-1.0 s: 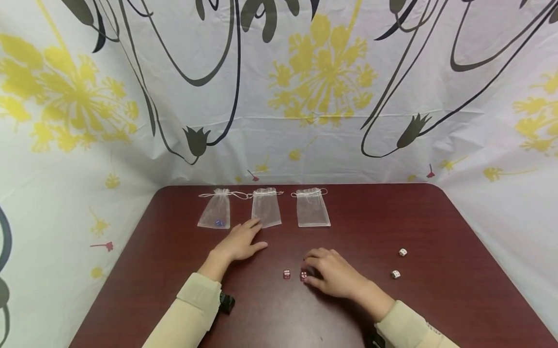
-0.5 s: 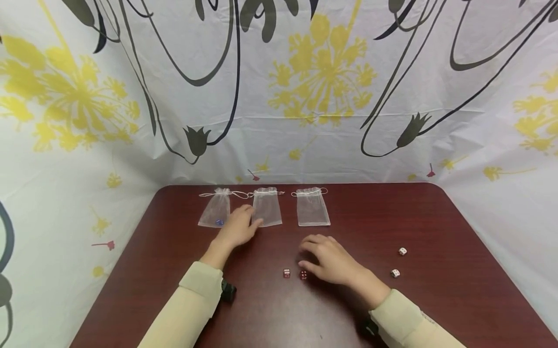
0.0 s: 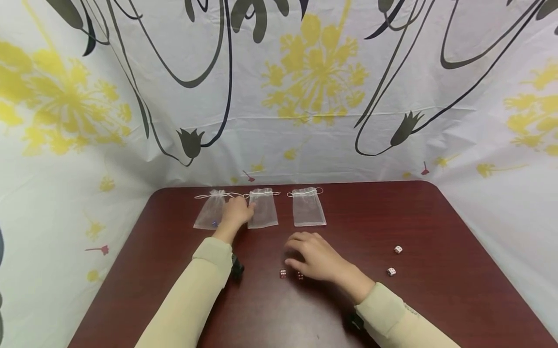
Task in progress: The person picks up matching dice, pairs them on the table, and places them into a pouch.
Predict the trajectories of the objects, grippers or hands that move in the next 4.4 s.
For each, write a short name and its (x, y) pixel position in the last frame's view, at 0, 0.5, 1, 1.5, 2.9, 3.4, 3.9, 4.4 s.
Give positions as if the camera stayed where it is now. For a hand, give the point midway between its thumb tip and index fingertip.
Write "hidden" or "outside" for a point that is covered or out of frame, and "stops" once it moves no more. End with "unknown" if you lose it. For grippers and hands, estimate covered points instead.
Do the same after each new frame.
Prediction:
sheer white drawstring pouch: (262, 209) (261, 209) (264, 208) (272, 206) (285, 217) (287, 216) (285, 220) (281, 224)
left hand: (255, 207) (256, 208) (259, 207) (266, 202) (275, 215) (276, 209) stops
right hand: (290, 256) (290, 251) (293, 245) (298, 232) (302, 208) stops

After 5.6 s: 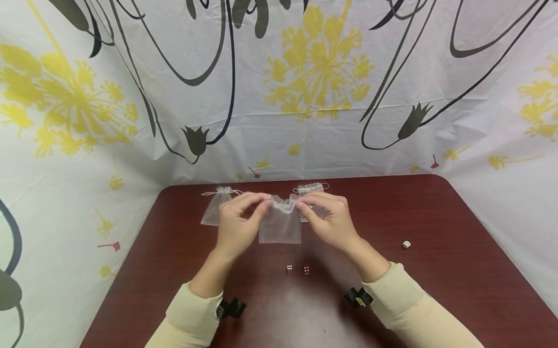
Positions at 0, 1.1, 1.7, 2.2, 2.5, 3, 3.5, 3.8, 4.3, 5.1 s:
sheer white drawstring pouch: (281, 221) (287, 236) (284, 220) (283, 223) (279, 223) (275, 218) stops
left hand: (276, 201) (283, 206) (279, 211) (273, 212) (275, 213) (268, 209) stops
right hand: (302, 205) (300, 211) (301, 212) (300, 211) (297, 212) (296, 225) (296, 245) (293, 258) (291, 268) (294, 272)

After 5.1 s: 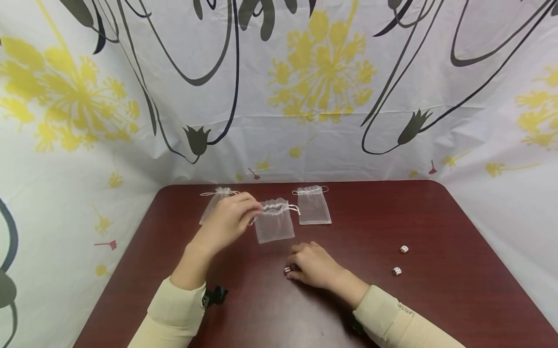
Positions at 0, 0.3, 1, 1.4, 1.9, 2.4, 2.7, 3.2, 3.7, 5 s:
red die: (287, 271) (287, 264) (290, 238) (290, 222) (279, 208) (272, 242) (269, 239) stops
right hand: (294, 274) (292, 266) (295, 242) (294, 223) (284, 210) (282, 211) (288, 211) (301, 219) (304, 235) (308, 272)

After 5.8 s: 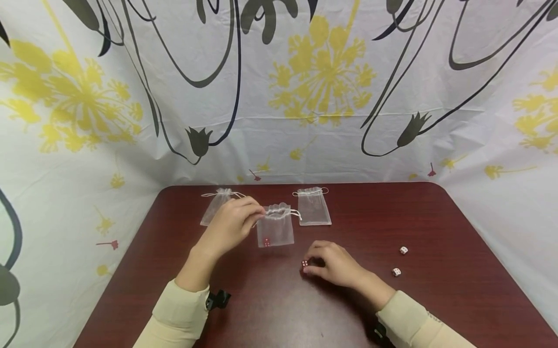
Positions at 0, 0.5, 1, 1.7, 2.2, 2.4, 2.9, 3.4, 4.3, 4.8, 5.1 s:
sheer white drawstring pouch: (275, 226) (276, 226) (278, 226) (281, 228) (278, 226) (277, 228) (288, 219) (290, 222) (278, 221) (270, 221) (262, 218)
red die: (267, 242) (268, 241) (269, 243) (273, 242) (273, 243) (269, 244) (294, 233) (293, 241) (274, 233) (267, 232) (259, 230)
red die: (305, 264) (307, 232) (302, 217) (285, 232) (281, 242) (278, 244) (299, 233) (301, 243) (281, 236) (273, 235) (265, 233)
left hand: (270, 215) (271, 215) (273, 216) (278, 216) (275, 214) (275, 214) (276, 211) (278, 212) (254, 211) (247, 209) (243, 206)
right hand: (309, 267) (310, 236) (306, 220) (290, 211) (297, 220) (299, 220) (300, 212) (303, 214) (319, 204) (304, 197) (294, 193)

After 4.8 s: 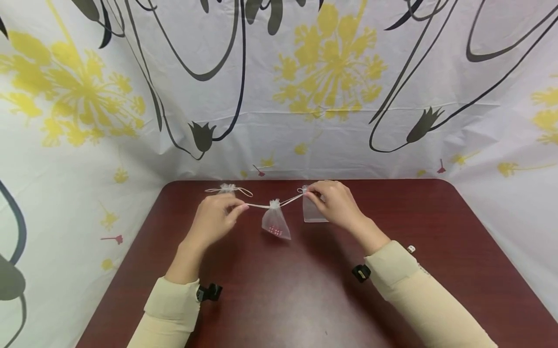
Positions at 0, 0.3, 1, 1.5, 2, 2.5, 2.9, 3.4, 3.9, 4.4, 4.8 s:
sheer white drawstring pouch: (276, 221) (267, 217) (264, 203) stops
red die: (271, 230) (263, 228) (260, 219) stops
red die: (278, 233) (270, 231) (266, 220) stops
left hand: (251, 207) (248, 204) (245, 193) (249, 194) (265, 198) (279, 203) (292, 208) (308, 217) (318, 223) (321, 228) (321, 231)
right hand: (310, 195) (300, 190) (293, 179) (298, 177) (322, 187) (340, 195) (352, 201) (370, 207) (381, 211) (390, 222) (390, 240)

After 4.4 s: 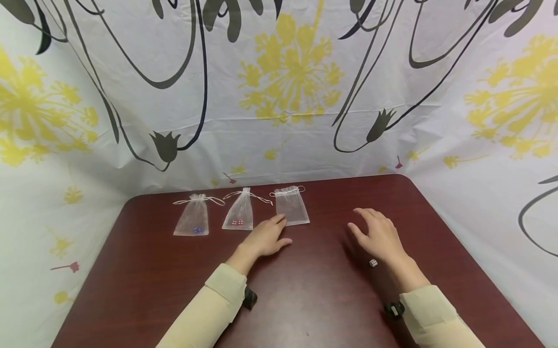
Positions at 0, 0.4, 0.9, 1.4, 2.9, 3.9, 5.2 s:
white die: (373, 263) (373, 263) (373, 263) (373, 263) (351, 252) (315, 255) (276, 283)
right hand: (357, 218) (358, 234) (361, 257) (371, 266) (353, 257) (318, 258) (279, 289)

